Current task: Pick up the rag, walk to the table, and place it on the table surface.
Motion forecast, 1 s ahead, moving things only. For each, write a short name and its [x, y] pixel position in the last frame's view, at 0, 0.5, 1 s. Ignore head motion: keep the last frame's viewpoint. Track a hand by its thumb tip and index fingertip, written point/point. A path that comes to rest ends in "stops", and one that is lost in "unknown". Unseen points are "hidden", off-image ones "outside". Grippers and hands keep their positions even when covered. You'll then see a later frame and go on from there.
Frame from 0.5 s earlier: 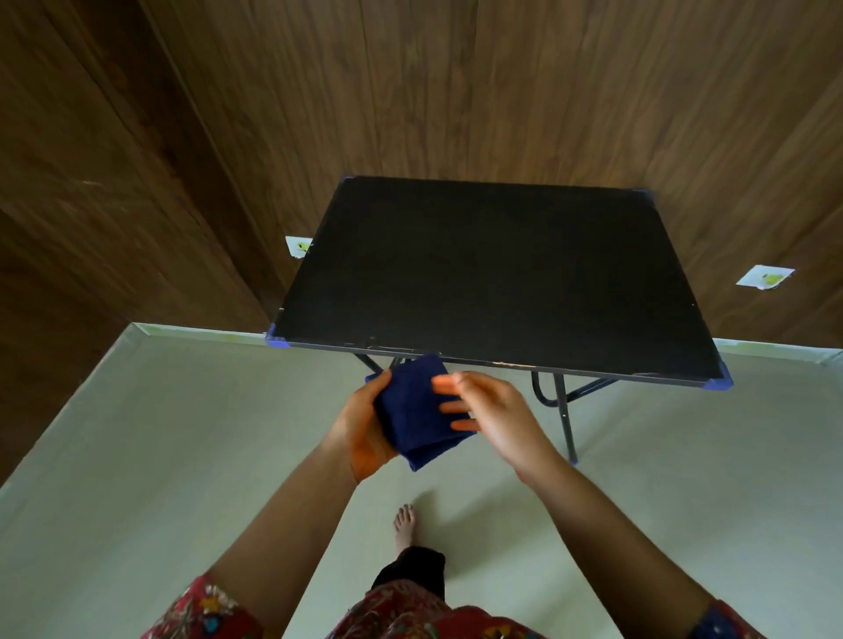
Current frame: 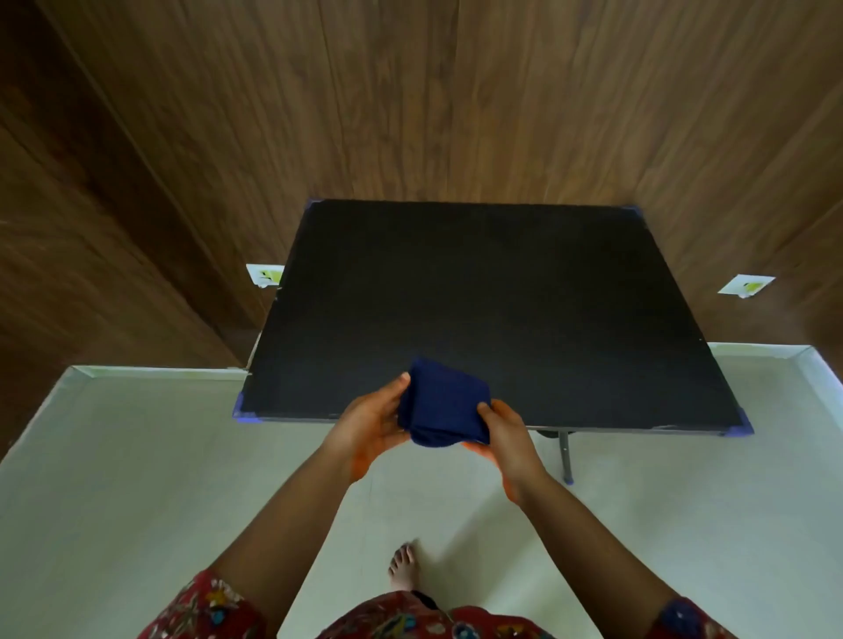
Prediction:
folded dark blue rag: [444, 403] [439, 344] [439, 342]
left hand: [412, 382]/[424, 385] [415, 359]/[418, 345] [406, 344]/[411, 342]
right hand: [479, 406]/[467, 402] [463, 355]/[458, 346] [467, 347]/[469, 344]

